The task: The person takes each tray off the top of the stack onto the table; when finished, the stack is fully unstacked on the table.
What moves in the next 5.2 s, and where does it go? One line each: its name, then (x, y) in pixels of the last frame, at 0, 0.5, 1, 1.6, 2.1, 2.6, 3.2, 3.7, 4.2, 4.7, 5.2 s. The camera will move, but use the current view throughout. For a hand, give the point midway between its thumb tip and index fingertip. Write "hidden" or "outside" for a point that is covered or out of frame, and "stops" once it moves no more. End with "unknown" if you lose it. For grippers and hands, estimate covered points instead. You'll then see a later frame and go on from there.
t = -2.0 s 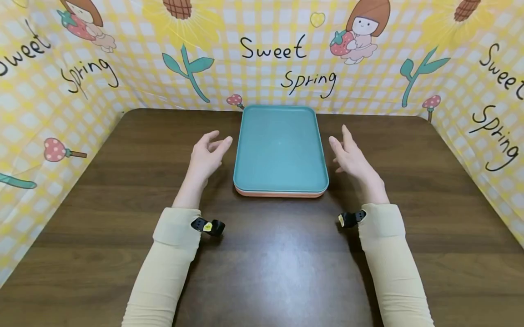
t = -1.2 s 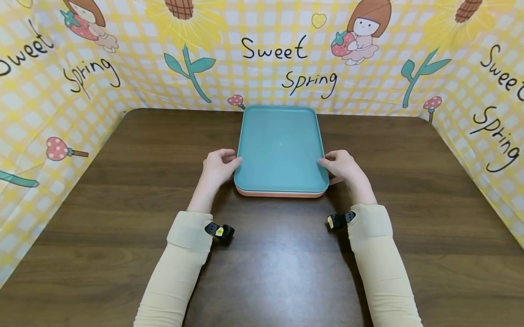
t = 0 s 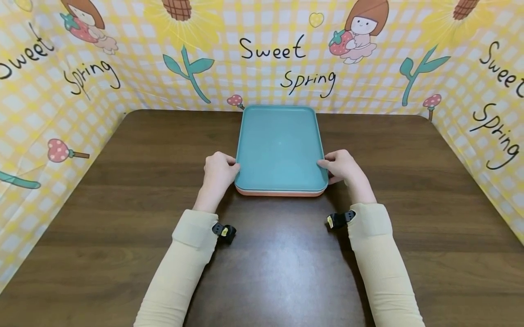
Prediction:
teal tray: (281, 147) (278, 145) (271, 145) (246, 142) (208, 143) (190, 146) (175, 148) (168, 149) (164, 147) stops
left hand: (230, 163) (226, 160) (220, 160) (194, 160) (156, 162) (136, 164) (122, 164) (113, 165) (109, 164) (109, 165) (118, 138)

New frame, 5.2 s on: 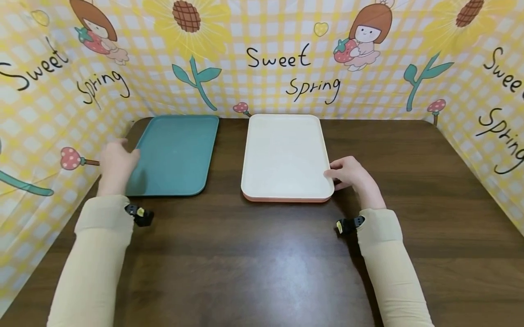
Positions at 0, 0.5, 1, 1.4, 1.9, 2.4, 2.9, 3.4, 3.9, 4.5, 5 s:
white tray: (287, 154) (287, 154) (287, 154) (287, 154) (287, 154) (287, 155) (277, 153) (263, 152) (253, 150) stops
orange tray: (287, 201) (287, 201) (287, 201) (287, 201) (287, 201) (288, 201) (277, 199) (263, 196) (252, 194) stops
left hand: (128, 144) (214, 140) (235, 158) (239, 167) (237, 170) (236, 171) (227, 170) (213, 168) (201, 167) stops
right hand: (314, 173) (314, 173) (315, 171) (314, 175) (314, 175) (314, 175) (305, 173) (292, 170) (281, 169) stops

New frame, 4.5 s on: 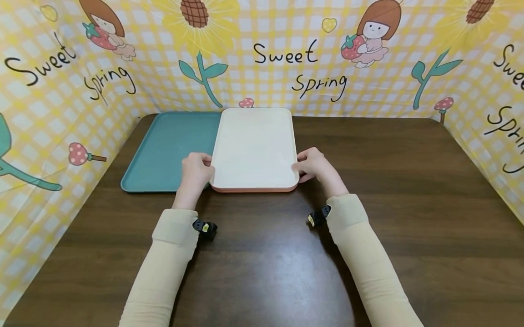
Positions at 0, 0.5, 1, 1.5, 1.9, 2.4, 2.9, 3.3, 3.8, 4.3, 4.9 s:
white tray: (255, 147) (256, 147) (256, 148) (258, 147) (260, 148) (264, 150) (269, 146) (295, 138) (339, 142) (345, 147) (336, 147)
right hand: (283, 166) (283, 166) (285, 168) (289, 165) (291, 163) (294, 161) (301, 157) (327, 154) (364, 158) (373, 159) (362, 157)

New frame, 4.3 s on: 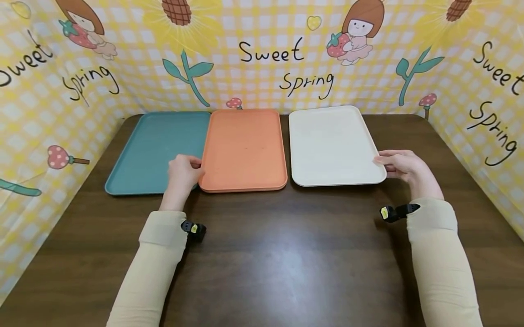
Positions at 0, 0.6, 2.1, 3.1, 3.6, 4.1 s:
white tray: (333, 145) (324, 146) stops
right hand: (361, 157) (350, 155) (351, 162) (308, 144) (277, 161) (275, 171)

